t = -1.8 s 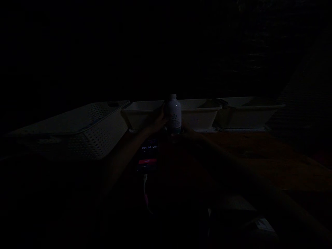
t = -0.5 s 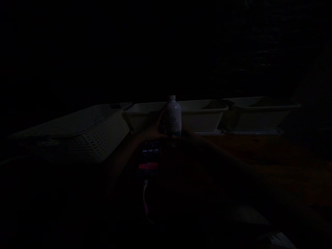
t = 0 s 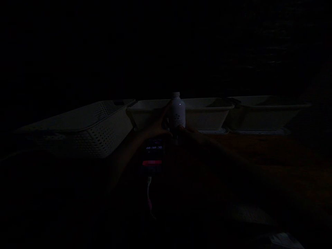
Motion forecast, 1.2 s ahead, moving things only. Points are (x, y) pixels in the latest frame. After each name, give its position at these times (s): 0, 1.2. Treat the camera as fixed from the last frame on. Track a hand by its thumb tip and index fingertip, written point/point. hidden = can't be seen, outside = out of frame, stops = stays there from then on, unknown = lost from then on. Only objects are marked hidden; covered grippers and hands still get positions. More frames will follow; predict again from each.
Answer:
right hand: (177, 125)/(174, 127) (174, 135)/(171, 126)

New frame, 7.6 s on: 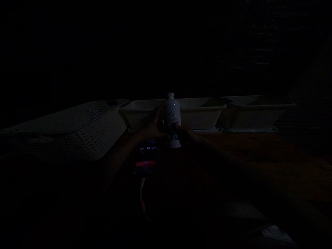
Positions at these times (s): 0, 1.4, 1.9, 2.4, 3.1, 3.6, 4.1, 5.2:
left hand: (170, 139)/(163, 101) (171, 140)/(164, 101) (171, 139)/(164, 101) (171, 139)/(164, 101) (171, 140)/(165, 101) (172, 140)/(165, 101) (171, 131)/(167, 103) unknown

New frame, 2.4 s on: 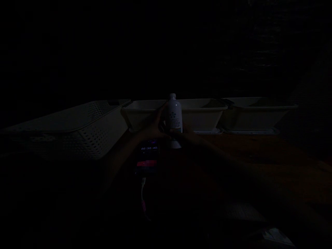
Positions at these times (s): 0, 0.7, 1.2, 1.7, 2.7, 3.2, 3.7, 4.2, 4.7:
left hand: (171, 140)/(165, 102) (172, 141)/(166, 102) (172, 140)/(167, 102) (172, 131)/(169, 104) unknown
right hand: (169, 130)/(167, 123) (171, 141)/(168, 127) (172, 142)/(169, 128) (172, 143)/(169, 131) (169, 137)/(174, 116) (169, 137)/(174, 114) (170, 138)/(173, 115) (169, 138)/(172, 118) (171, 139)/(171, 119)

